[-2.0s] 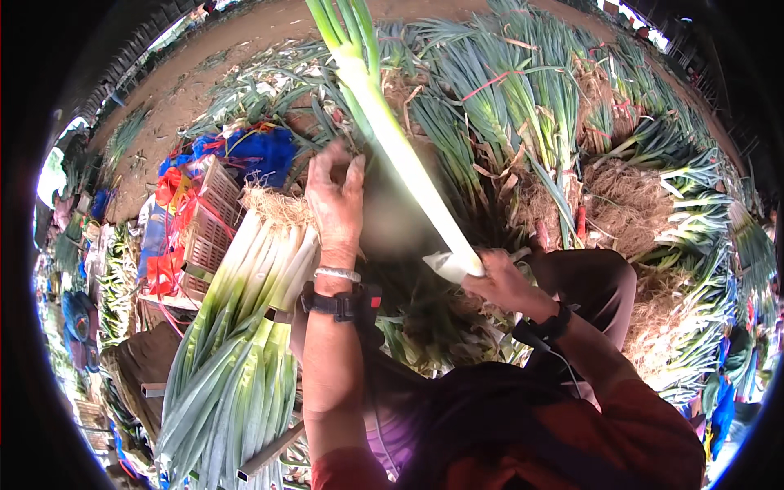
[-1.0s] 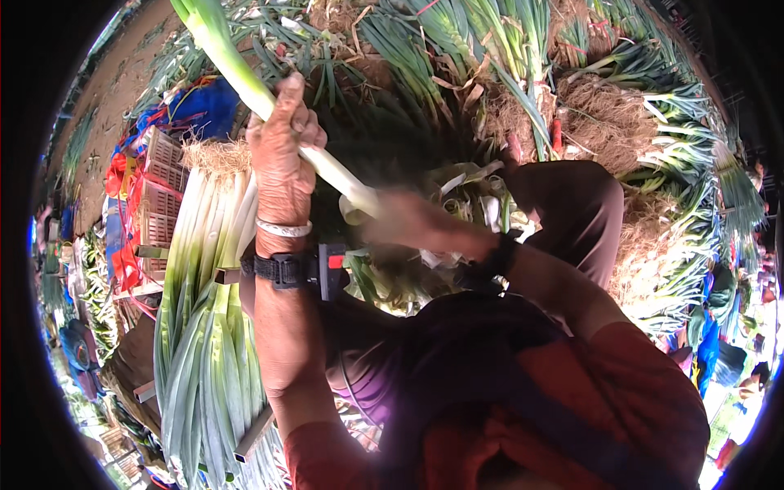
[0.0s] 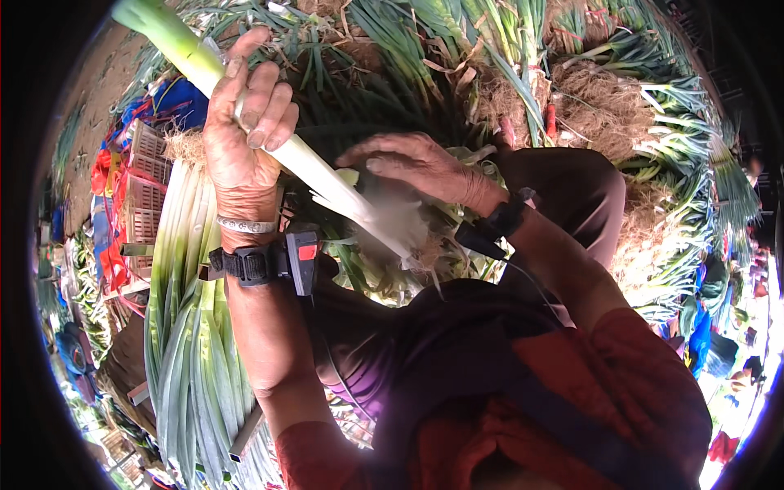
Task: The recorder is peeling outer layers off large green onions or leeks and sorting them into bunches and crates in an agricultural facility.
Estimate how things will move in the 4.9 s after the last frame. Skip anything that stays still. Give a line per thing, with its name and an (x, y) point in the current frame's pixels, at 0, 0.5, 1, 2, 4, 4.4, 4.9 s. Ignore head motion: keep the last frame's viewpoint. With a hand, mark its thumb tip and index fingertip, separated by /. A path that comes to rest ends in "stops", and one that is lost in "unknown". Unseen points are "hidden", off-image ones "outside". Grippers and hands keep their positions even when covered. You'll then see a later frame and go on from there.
long leek with white stalk: (233, 98) (203, 128) (206, 134) (187, 90) (199, 146) (183, 163) (191, 149)
left hand: (232, 70)/(268, 34) (176, 89)/(203, 48) (178, 89)/(199, 60) (223, 86)/(240, 56) (167, 101)/(185, 90) (153, 114)/(166, 106) (159, 105)/(181, 90)
right hand: (372, 169)/(360, 165) (415, 224)/(406, 221) (361, 202)/(356, 188) (370, 183)/(360, 173) (367, 220)/(364, 211) (444, 257)/(432, 253) (355, 205)/(356, 199)

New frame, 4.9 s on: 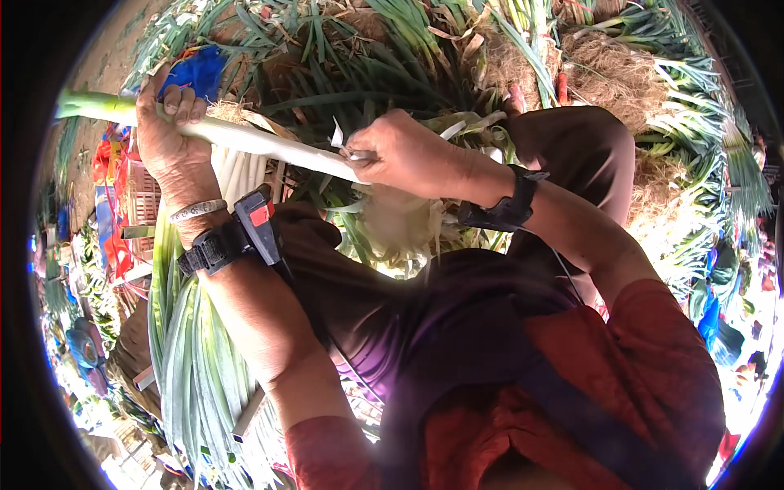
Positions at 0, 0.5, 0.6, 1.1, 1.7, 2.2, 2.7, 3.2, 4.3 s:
long leek with white stalk: (184, 121) (187, 122) (189, 122) (179, 129) (179, 140) (192, 141) (201, 128) (173, 157) (137, 194)
left hand: (150, 82)/(172, 65) (153, 81)/(173, 63) (152, 82)/(171, 65) (126, 100)/(150, 57) (108, 120)/(139, 81) (156, 116)/(165, 118) (162, 112)/(165, 119) (122, 143)/(135, 138) (102, 199)/(114, 187)
right hand: (355, 166)/(356, 160) (349, 169)/(347, 154) (351, 170)/(348, 154) (359, 162)/(358, 157) (377, 158)/(363, 137) (360, 202)/(339, 162) (362, 137)/(351, 143) (435, 196)/(439, 179) (296, 140)/(278, 114)

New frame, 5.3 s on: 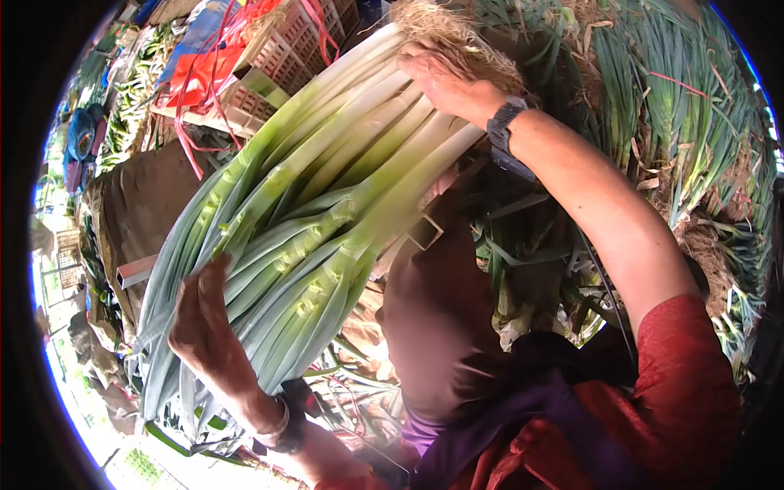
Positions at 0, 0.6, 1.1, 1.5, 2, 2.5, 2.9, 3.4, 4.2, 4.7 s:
long leek with white stalk: (300, 159) (289, 182) hidden hidden hidden hidden hidden hidden hidden hidden
left hand: (207, 277)/(213, 260) (250, 241)/(246, 221) (344, 207)/(313, 174) (259, 167)/(250, 165) (312, 142)/(296, 146) (475, 69)/(477, 66) (298, 159)/(299, 141) (308, 73)/(306, 85) (329, 149)/(309, 142) (320, 146)/(316, 144)
right hand: (424, 75)/(406, 66) (391, 94)/(377, 85) (510, 165)/(502, 157) (568, 220)/(566, 208) (552, 245)/(550, 232) (559, 245)/(556, 238) (557, 247)/(555, 240) (558, 250)/(558, 239) (550, 254)/(550, 245) (553, 258)/(550, 247)

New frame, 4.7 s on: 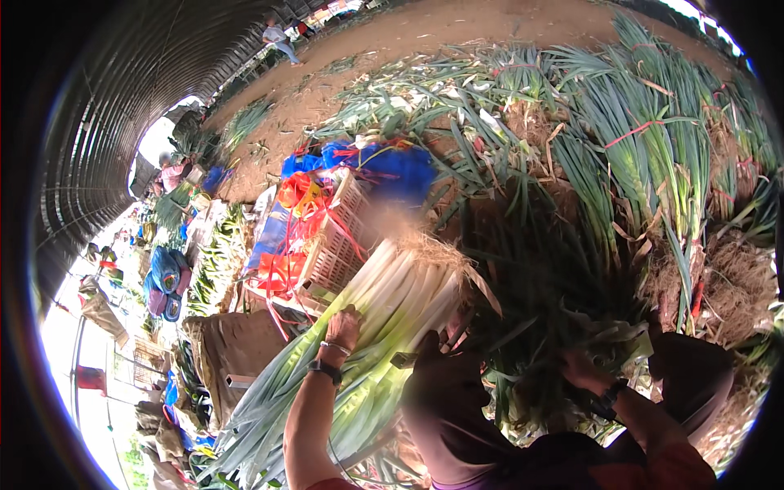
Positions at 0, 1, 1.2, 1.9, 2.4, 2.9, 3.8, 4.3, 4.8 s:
leek with broad fanned leaves: hidden hidden hidden (642, 259) (616, 222) (614, 207) (544, 293) (504, 302) (516, 289)
left hand: (361, 321)/(358, 320) (342, 320)/(333, 317) (361, 320)/(348, 318) (566, 292)/(536, 241) (548, 292)/(553, 298) (549, 292)/(550, 301) (456, 238)/(475, 213) (442, 243)/(468, 217) (475, 242)/(477, 226)
right hand: (553, 364)/(551, 356) (538, 368)/(537, 363) (538, 370)/(537, 365) (549, 344)/(547, 342) (608, 273)/(611, 268) (604, 267)/(607, 260) (546, 311)/(547, 276) (582, 320)/(580, 321) (527, 303)/(538, 283)

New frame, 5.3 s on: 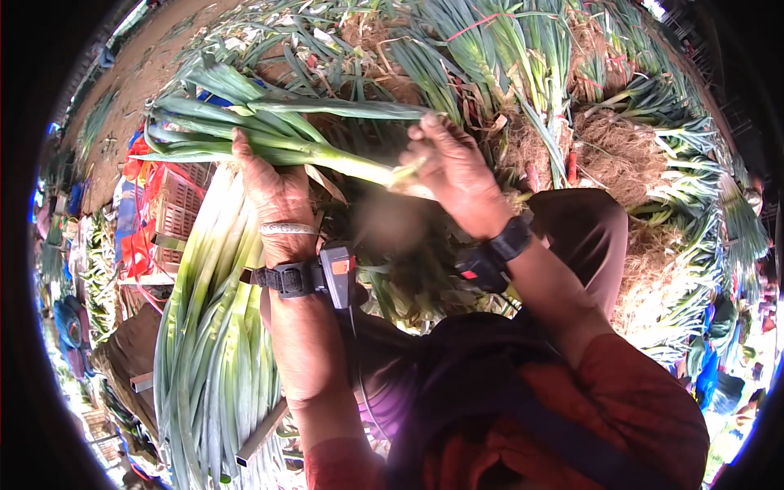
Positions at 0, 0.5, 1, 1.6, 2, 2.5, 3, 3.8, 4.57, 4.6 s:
leek with broad fanned leaves: (314, 153) (328, 154) (341, 167) (339, 152) (348, 153) (320, 156) (366, 159) (338, 171) (296, 128) (298, 128)
left hand: (238, 135)/(254, 120) (227, 119)/(248, 93) (256, 112)/(281, 87) (255, 94)/(298, 61) (268, 94)/(303, 68) (245, 97)/(279, 75) (272, 97)/(293, 75) (237, 110)/(291, 75) (252, 101)/(305, 94) (253, 102)/(307, 95)
right hand: (426, 124)/(424, 130) (401, 166)/(396, 152) (361, 164)/(354, 161) (391, 203)/(387, 178) (393, 209)/(394, 196) (472, 334)/(463, 325) (390, 94)/(390, 91) (417, 241)/(390, 233) (376, 197)/(366, 144) (369, 192)/(358, 139)

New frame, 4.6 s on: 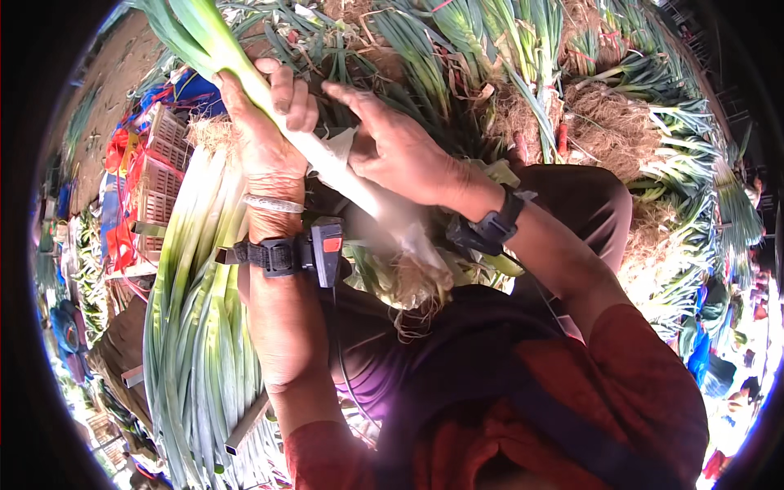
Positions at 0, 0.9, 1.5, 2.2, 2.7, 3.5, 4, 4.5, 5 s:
leek with broad fanned leaves: (267, 98) (227, 117) (247, 109) (222, 123) (229, 116) (251, 92) (251, 93) (245, 105) (202, 112)
left hand: (217, 74)/(273, 61) (164, 106)/(206, 63) (184, 100)/(224, 59) (145, 121)/(180, 86) (154, 106)/(190, 81) (248, 55)/(255, 54) (219, 71)/(264, 49) (199, 83)/(246, 68) (157, 104)/(204, 71)
right hand: (342, 159)/(330, 105) (361, 165)/(357, 142) (329, 168)/(333, 150) (401, 166)/(403, 171) (376, 196)/(376, 182) (460, 272)/(438, 250) (347, 182)/(333, 150) (366, 215)/(360, 193) (427, 174)/(421, 158)

